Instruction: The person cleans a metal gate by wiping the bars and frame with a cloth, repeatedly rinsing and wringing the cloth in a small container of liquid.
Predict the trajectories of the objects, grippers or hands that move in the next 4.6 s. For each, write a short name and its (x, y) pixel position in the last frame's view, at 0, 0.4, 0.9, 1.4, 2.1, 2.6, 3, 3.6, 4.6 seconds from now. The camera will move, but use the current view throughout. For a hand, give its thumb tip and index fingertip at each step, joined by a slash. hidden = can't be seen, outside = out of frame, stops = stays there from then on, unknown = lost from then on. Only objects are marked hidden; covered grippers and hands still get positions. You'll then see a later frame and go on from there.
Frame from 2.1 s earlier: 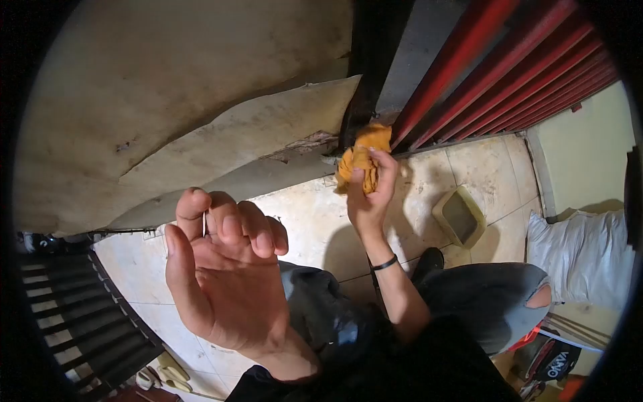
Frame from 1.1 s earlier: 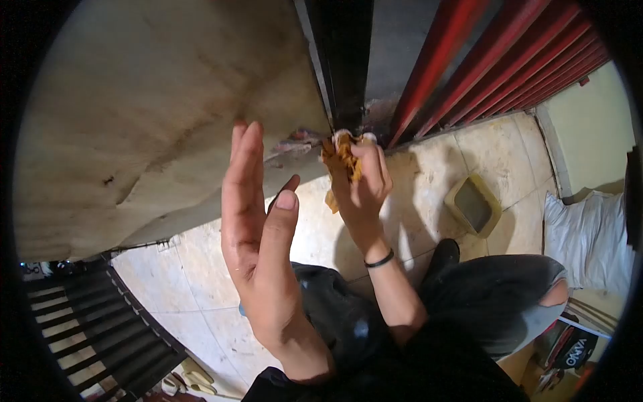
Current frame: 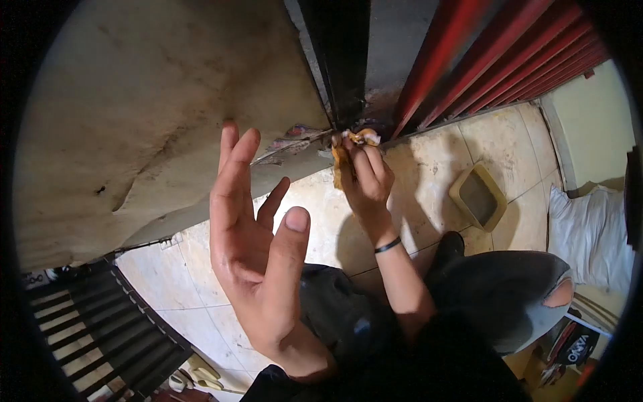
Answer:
orange cleaning cloth: (350, 151) (381, 185) (378, 151) (375, 150) (348, 168) (375, 160) (386, 151) (359, 160) (501, 137)
left hand: (301, 210)/(242, 136) (291, 219)/(234, 147) (271, 231)/(224, 168) (240, 238)/(186, 183) (186, 301)/(147, 241) (183, 305)/(143, 240) (193, 302)/(155, 234) (200, 278)/(164, 215) (470, 204)/(440, 152)
right hand: (346, 157)/(347, 139) (383, 172)/(377, 166) (379, 150)/(382, 142) (378, 141)/(379, 133) (358, 164)/(360, 155) (379, 172)/(379, 159) (377, 152)/(394, 146) (372, 153)/(367, 148) (502, 125)/(495, 123)

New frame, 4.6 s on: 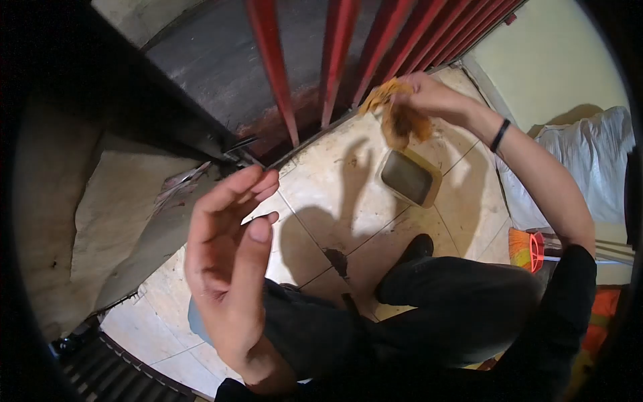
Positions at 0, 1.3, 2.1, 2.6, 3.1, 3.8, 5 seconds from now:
orange cleaning cloth: (396, 112) (302, 139) (338, 135) (346, 104) (351, 119) (362, 98) (352, 106)
left hand: (265, 221)/(247, 169) (245, 282)/(208, 254) (180, 304)/(126, 282) (177, 319)/(121, 301) (161, 330)/(108, 311) (162, 343)/(104, 327) (190, 334)/(125, 315)
right hand: (392, 99)/(387, 98) (309, 132)/(306, 124) (338, 123)/(333, 119) (339, 119)/(336, 113) (355, 130)/(356, 124) (349, 117)/(351, 117) (363, 97)/(362, 90)

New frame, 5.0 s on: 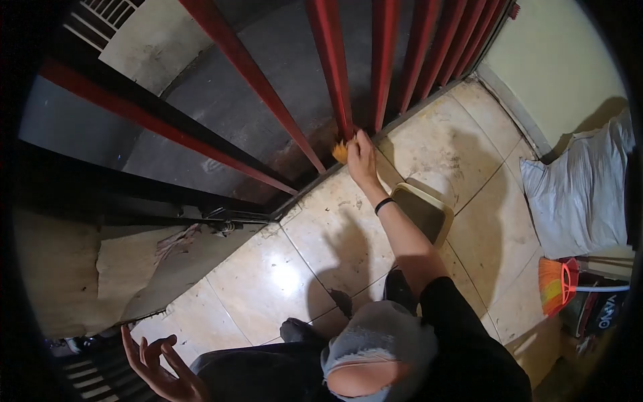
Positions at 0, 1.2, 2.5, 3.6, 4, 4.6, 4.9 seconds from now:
orange cleaning cloth: (342, 152) (337, 92) (271, 177) (319, 170) (303, 169) (337, 189) (228, 261)
left hand: (157, 348)/(122, 329) (160, 342)/(125, 323) (156, 358)/(128, 340) (166, 353)/(130, 333) (163, 344)/(127, 324) (190, 326)/(160, 292) (230, 271)/(252, 235)
right hand: (351, 140)/(351, 132) (347, 93)/(350, 69) (267, 163)/(257, 151) (335, 144)/(325, 145) (318, 123)/(307, 132) (322, 155)/(334, 171) (203, 247)/(201, 213)

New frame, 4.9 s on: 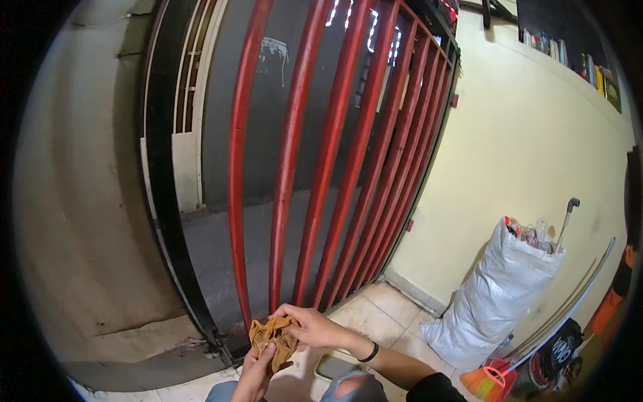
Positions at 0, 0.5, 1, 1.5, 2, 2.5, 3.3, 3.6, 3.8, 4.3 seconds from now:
orange cleaning cloth: (273, 340) (287, 328) (266, 277) (250, 348) (253, 349) (232, 357) (313, 339) (336, 325) (300, 312) (305, 323)
left hand: (271, 345)/(276, 338) (282, 329)/(273, 320) (207, 374)/(194, 361) outside/(164, 389) (183, 400)/(167, 386) (193, 399)/(174, 388) (218, 381)/(206, 367) (206, 381)/(193, 367) (211, 375)/(194, 363) (244, 349)/(235, 334)
right hand: (278, 326)/(273, 319) (302, 300)/(297, 305) (278, 266)/(274, 261) (249, 344)/(253, 334) (255, 348)/(259, 339) (242, 357)/(239, 350) (320, 333)/(317, 332) (337, 323)/(336, 318) (308, 323)/(305, 315) (310, 328)/(309, 323)

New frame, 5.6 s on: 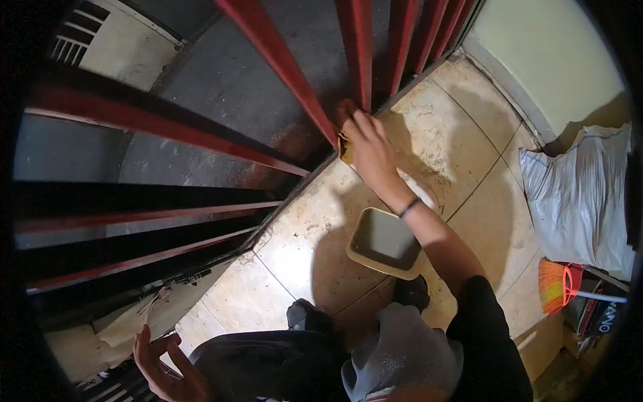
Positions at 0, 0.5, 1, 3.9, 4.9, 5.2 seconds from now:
orange cleaning cloth: (346, 145) (359, 139) (357, 130) (406, 96) (343, 157) (312, 182)
left hand: (162, 343)/(139, 324) (165, 322)/(134, 307) (161, 338)/(128, 316) (135, 373)/(116, 379) outside outside
right hand: (357, 139)/(347, 118) (359, 153)/(350, 134) (356, 143)/(349, 134) (431, 84)/(413, 80) (372, 141)/(339, 138) (339, 163)/(311, 154)

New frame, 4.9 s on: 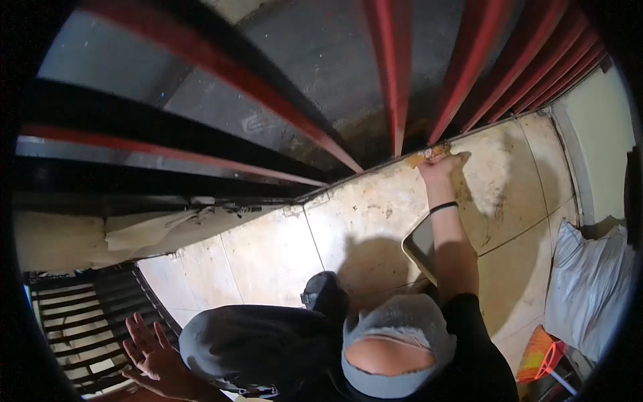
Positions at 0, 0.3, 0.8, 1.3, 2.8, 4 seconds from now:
orange cleaning cloth: (428, 156) (394, 165) (373, 175) (324, 225) (449, 259) (465, 251)
left hand: (127, 375)/(121, 342) (124, 366)/(122, 334) (124, 366)/(125, 334) (124, 364)/(128, 325) (414, 263)/(399, 245) (437, 272)/(423, 259)
right hand: (459, 153)/(430, 137) (426, 159)/(403, 140) (397, 167)/(374, 155) (349, 203)/(335, 203) (447, 264)/(447, 248) (466, 268)/(478, 252)

